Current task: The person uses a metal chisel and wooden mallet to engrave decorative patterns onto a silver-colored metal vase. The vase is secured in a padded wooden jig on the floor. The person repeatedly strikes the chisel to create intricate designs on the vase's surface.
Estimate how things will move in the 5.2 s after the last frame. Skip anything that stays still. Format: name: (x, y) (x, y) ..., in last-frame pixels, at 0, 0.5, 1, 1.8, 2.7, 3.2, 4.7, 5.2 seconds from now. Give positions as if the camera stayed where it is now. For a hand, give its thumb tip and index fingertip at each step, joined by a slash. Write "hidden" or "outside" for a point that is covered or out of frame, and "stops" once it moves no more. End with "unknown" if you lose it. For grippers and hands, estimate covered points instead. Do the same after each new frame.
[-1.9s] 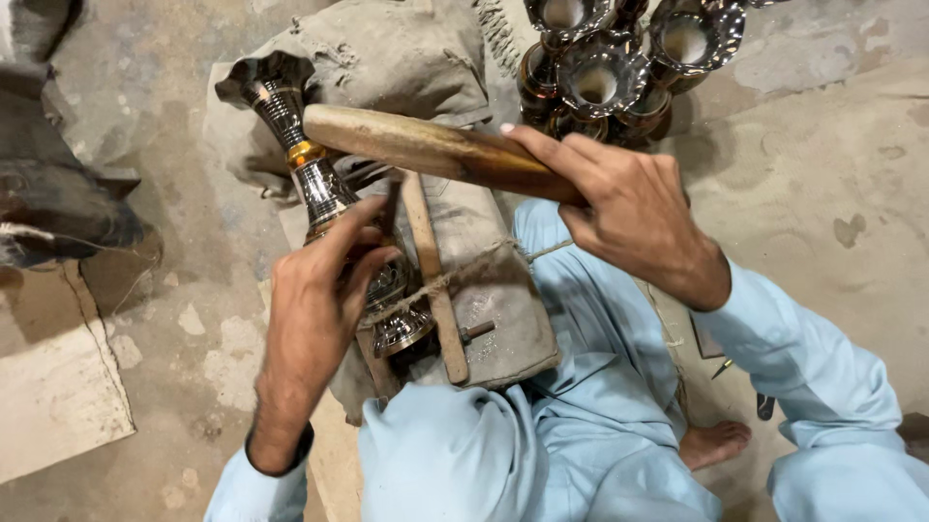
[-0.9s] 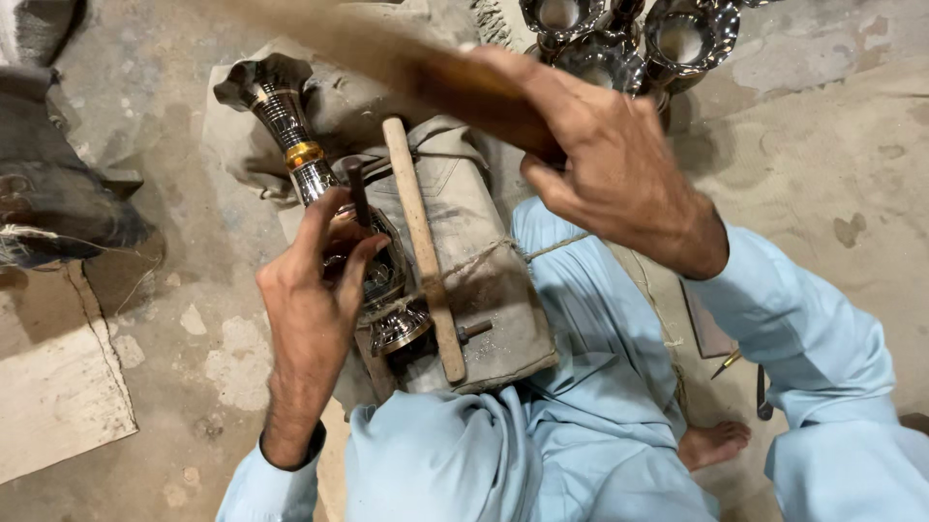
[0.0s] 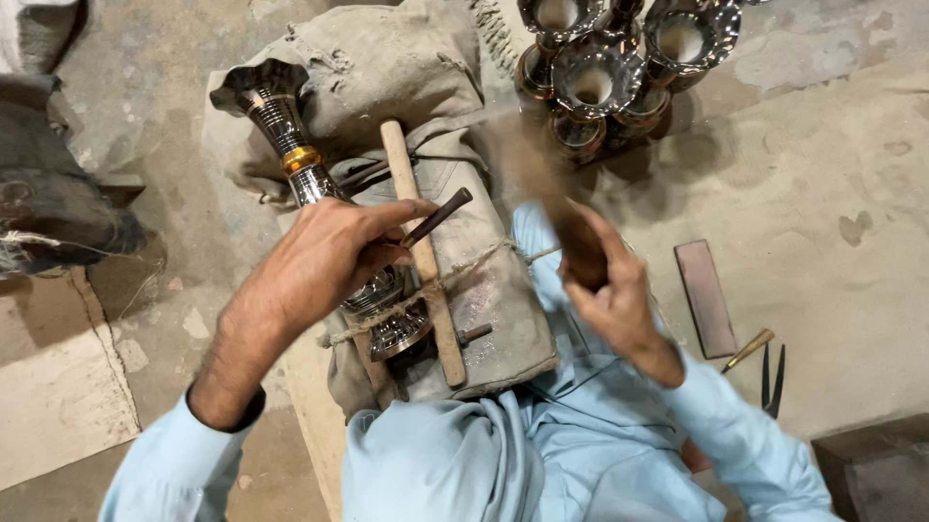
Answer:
wooden mallet stick: (555, 206) (551, 224) (539, 252) (592, 205) (494, 131) (518, 154) (464, 127) (474, 138)
dark metal chisel: (431, 222) (442, 226) (450, 239) (435, 225) (387, 201) (393, 197) (379, 192) (399, 191)
left hand: (404, 254)/(429, 202) (412, 249)/(443, 208) (404, 247)/(452, 214) (397, 243)/(427, 199) (386, 245)/(377, 187) (385, 243)/(381, 190) (384, 229)/(365, 174) (398, 234)/(394, 175)
right hand: (564, 273)/(570, 216) (557, 302)/(579, 240) (553, 325)/(574, 266) (565, 295)/(577, 232) (545, 201)/(526, 106) (546, 187)/(520, 108) (550, 138)/(499, 80) (557, 184)/(527, 114)

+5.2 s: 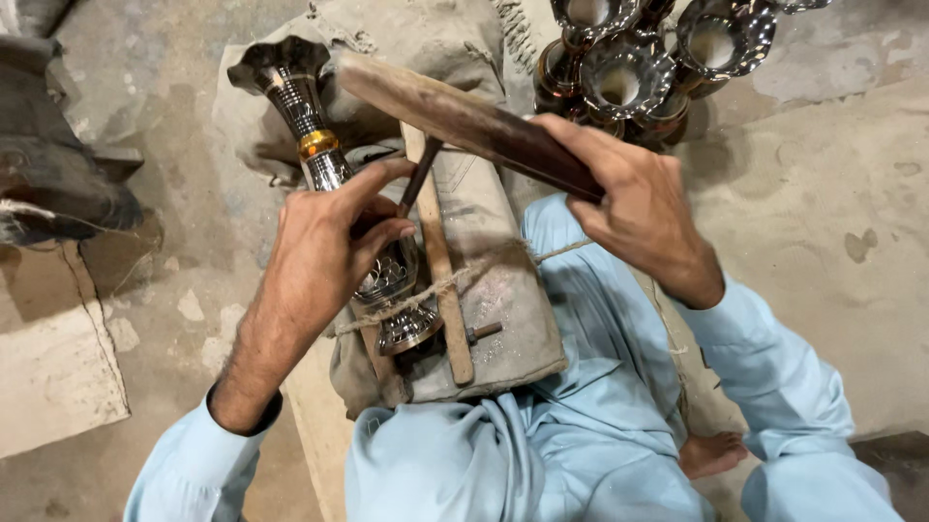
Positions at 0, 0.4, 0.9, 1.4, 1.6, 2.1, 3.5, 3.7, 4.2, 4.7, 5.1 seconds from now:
wooden mallet stick: (491, 133) (581, 135) (538, 223) (551, 244) (547, 248) (553, 231) (516, 148) (561, 142) (536, 88) (538, 74) (500, 156)
dark metal chisel: (414, 184) (437, 196) (451, 207) (463, 230) (470, 238) (468, 229) (405, 185) (404, 183) (391, 183) (381, 184) (352, 172)
left hand: (410, 229)/(409, 167) (416, 235)/(436, 176) (422, 243)/(450, 190) (419, 241)/(470, 213) (424, 242)/(470, 220) (425, 235)/(470, 204) (394, 224)/(396, 168) (391, 229)/(390, 171) (384, 232)/(377, 172) (381, 235)/(363, 174) (376, 216)/(338, 155)
right hand: (571, 186)/(547, 112) (566, 248)/(570, 182) (556, 291)/(569, 228) (550, 308)/(566, 272) (553, 311)/(570, 272) (556, 298)/(567, 263) (570, 205)/(572, 150) (568, 195)/(557, 148) (562, 163)/(533, 114) (561, 164)/(517, 101) (560, 196)/(516, 125)

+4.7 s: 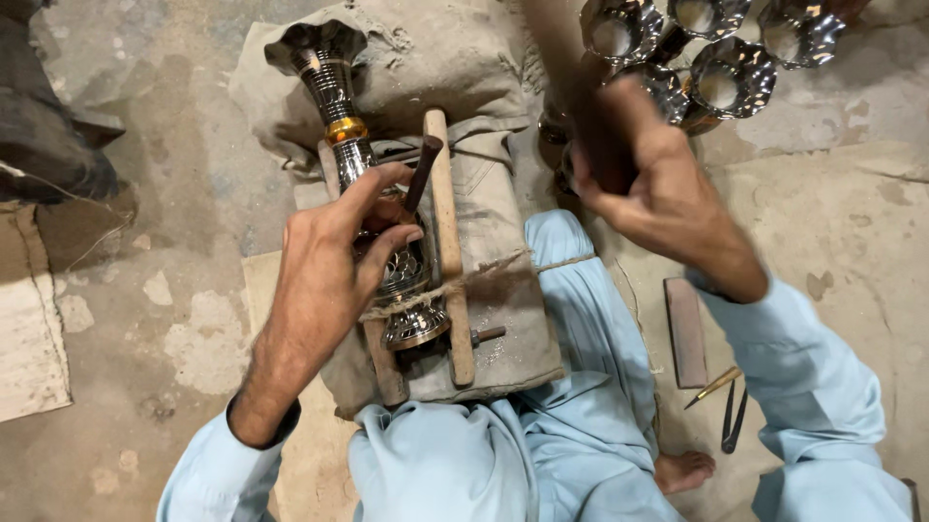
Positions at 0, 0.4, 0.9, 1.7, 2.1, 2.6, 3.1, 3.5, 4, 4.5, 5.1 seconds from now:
wooden mallet stick: (581, 94) (527, 168) (528, 82) (516, 117) (595, 86) (599, 185) (562, 209) (568, 252) (583, 238) (599, 175) (579, 105)
dark metal chisel: (418, 181) (390, 167) (383, 174) (402, 176) (413, 174) (445, 189) (471, 206) (479, 230) (477, 218) (457, 189) (419, 172)
left hand: (411, 232)/(403, 170) (408, 213)/(380, 149) (404, 211)/(368, 155) (413, 221)/(391, 162) (416, 223)/(404, 159) (428, 233)/(444, 174) (435, 239)/(473, 193) (442, 246)/(482, 213) (440, 239)/(479, 202) (434, 223)/(450, 173) (412, 222)/(408, 163)
right hand: (589, 180)/(559, 116) (579, 211)/(548, 140) (605, 120)/(554, 36) (593, 150)/(556, 74) (615, 169)/(605, 84) (593, 243)/(590, 169) (583, 283)/(592, 213) (563, 297)/(597, 255) (566, 285)/(591, 238) (585, 245)/(602, 177) (597, 171)/(582, 88)

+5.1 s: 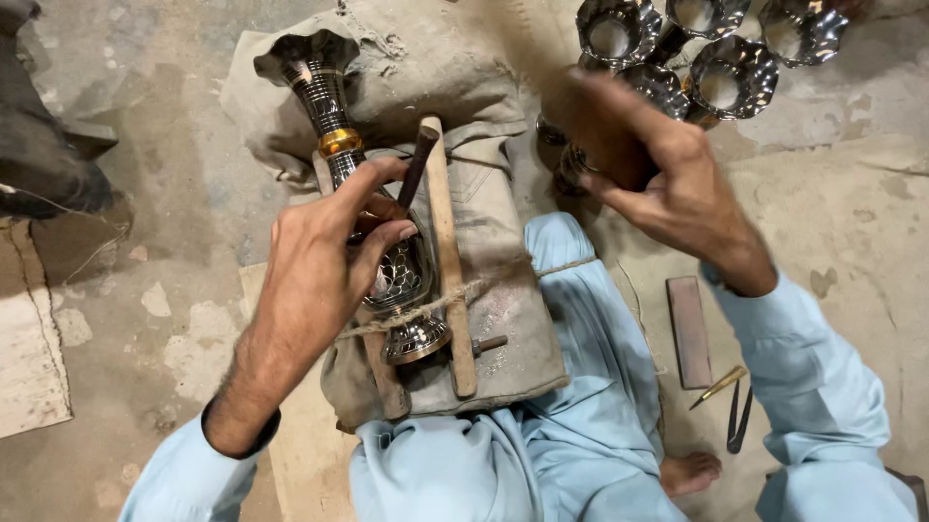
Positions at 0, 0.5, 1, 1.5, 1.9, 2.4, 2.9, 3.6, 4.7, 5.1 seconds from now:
wooden mallet stick: (573, 104) (604, 76) (613, 77) (533, 101) (522, 83) (532, 105) (566, 140) (579, 232) (617, 74) (529, 95)
dark metal chisel: (412, 175) (399, 180) (395, 184) (378, 161) (379, 160) (400, 158) (446, 182) (475, 220) (413, 162) (386, 161)
left hand: (407, 227)/(401, 167) (399, 230)/(384, 168) (400, 234)/(382, 172) (400, 209)/(367, 147) (401, 208)/(370, 149) (408, 208)/(390, 148) (428, 223)/(451, 161) (436, 240)/(470, 208) (404, 211)/(407, 153) (394, 212)/(378, 150)
right hand: (593, 171)/(577, 88) (602, 158)/(582, 83) (615, 158)/(584, 66) (604, 154)/(568, 70) (599, 108)/(546, 27) (602, 147)/(568, 64) (595, 213)/(600, 134) (566, 287)/(589, 258) (604, 177)/(627, 73) (612, 140)/(568, 41)

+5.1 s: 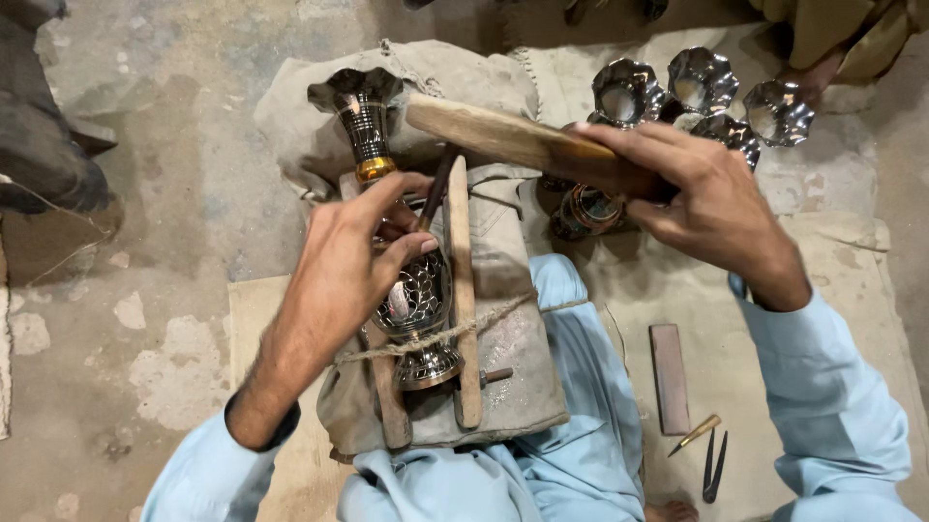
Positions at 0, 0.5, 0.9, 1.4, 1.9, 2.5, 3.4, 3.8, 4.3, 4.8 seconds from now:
wooden mallet stick: (559, 152) (523, 115) (534, 92) (524, 23) (535, 24) (567, 141) (636, 195) (605, 149) (598, 139) (532, 39)
dark metal chisel: (434, 194) (391, 193) (372, 194) (359, 196) (378, 192) (442, 210) (477, 229) (448, 200) (433, 200) (378, 196)
left hand: (435, 241)/(427, 184) (411, 242)/(381, 186) (404, 237)/(366, 188) (396, 236)/(350, 191) (407, 234)/(369, 186) (432, 252)/(437, 189) (442, 265)/(473, 216) (434, 247)/(445, 184) (428, 245)/(429, 185) (407, 243)/(371, 192)
right hand: (626, 198)/(600, 113) (605, 135)/(536, 53) (605, 129)/(527, 55) (552, 81)/(493, 4) (568, 87)/outside (614, 199)/(584, 133) (600, 258)/(621, 213) (615, 222)/(632, 154) (634, 197)/(602, 122) (609, 102)/(521, 35)

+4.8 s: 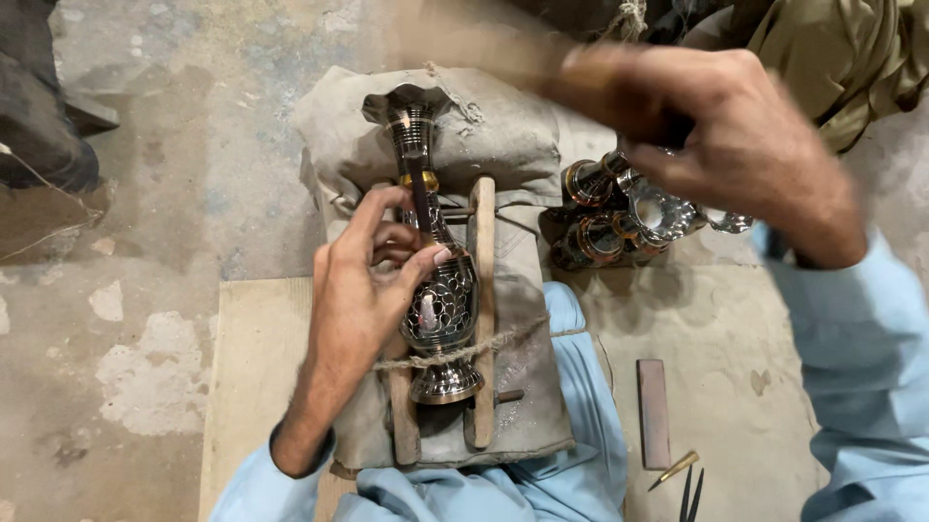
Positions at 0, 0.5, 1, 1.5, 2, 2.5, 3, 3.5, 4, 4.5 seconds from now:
wooden mallet stick: (588, 80) (569, 68) (611, 111) (666, 195) (598, 176) (598, 113) (569, 58) (584, 158) (624, 173) (612, 204)
dark metal chisel: (421, 203) (403, 205) (422, 203) (497, 229) (467, 209) (415, 202) (398, 206) (438, 214) (481, 225) (457, 209)
left hand: (443, 250)/(414, 198) (427, 248)/(396, 197) (442, 251)/(417, 194) (470, 269)/(497, 215) (459, 259)/(461, 198) (432, 251)/(405, 198) (426, 249)/(393, 200) (451, 254)/(431, 197) (468, 266)/(480, 209) (465, 252)/(451, 193)
right hand: (647, 143)/(582, 75) (636, 97)/(559, 13) (652, 128)/(569, 56) (659, 222)/(672, 158) (655, 215)/(628, 141) (634, 123)/(558, 70) (631, 93)/outside (636, 192)/(582, 123) (630, 256)/(638, 186) (644, 244)/(621, 177)

